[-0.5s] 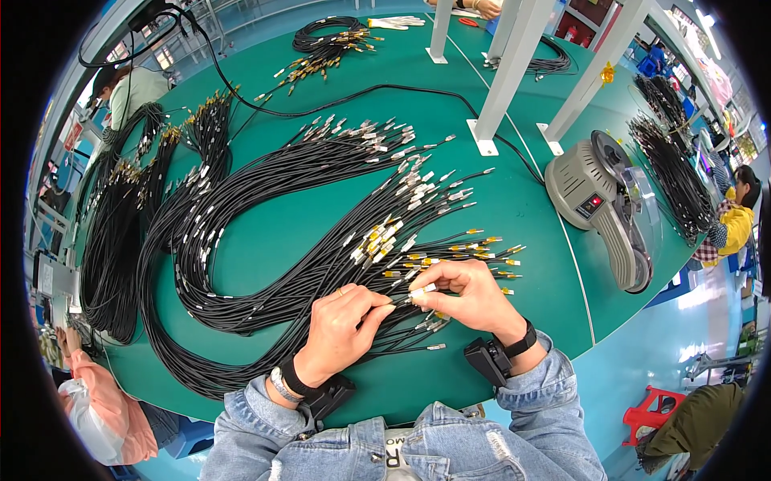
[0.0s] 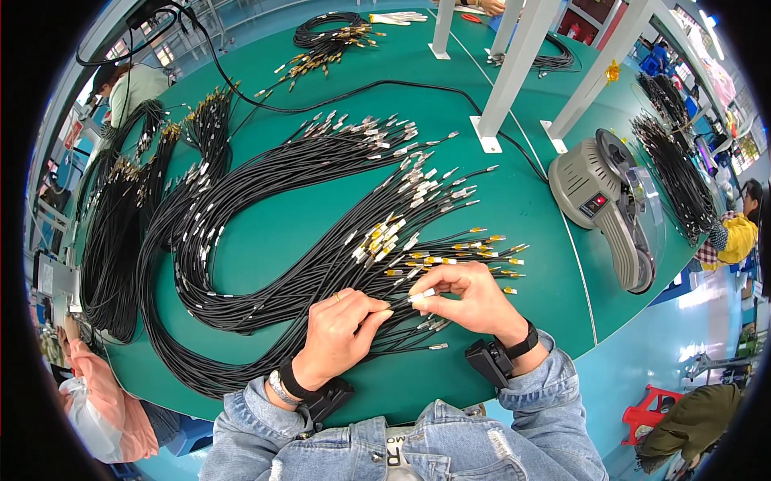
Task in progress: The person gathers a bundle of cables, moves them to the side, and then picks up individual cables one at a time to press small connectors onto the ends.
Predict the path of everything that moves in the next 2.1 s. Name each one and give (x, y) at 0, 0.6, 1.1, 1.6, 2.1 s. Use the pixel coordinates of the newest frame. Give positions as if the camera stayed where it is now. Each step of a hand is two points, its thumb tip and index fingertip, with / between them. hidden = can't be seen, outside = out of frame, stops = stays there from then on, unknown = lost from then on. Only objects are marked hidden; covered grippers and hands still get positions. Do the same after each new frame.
left hand: (387, 312)/(379, 311) (399, 311)/(402, 323) (395, 312)/(401, 323) (399, 315)/(401, 322) (363, 291)/(364, 281)
right hand: (417, 304)/(413, 293) (406, 307)/(396, 301) (405, 303)/(397, 302) (409, 301)/(400, 301) (430, 300)/(432, 293)

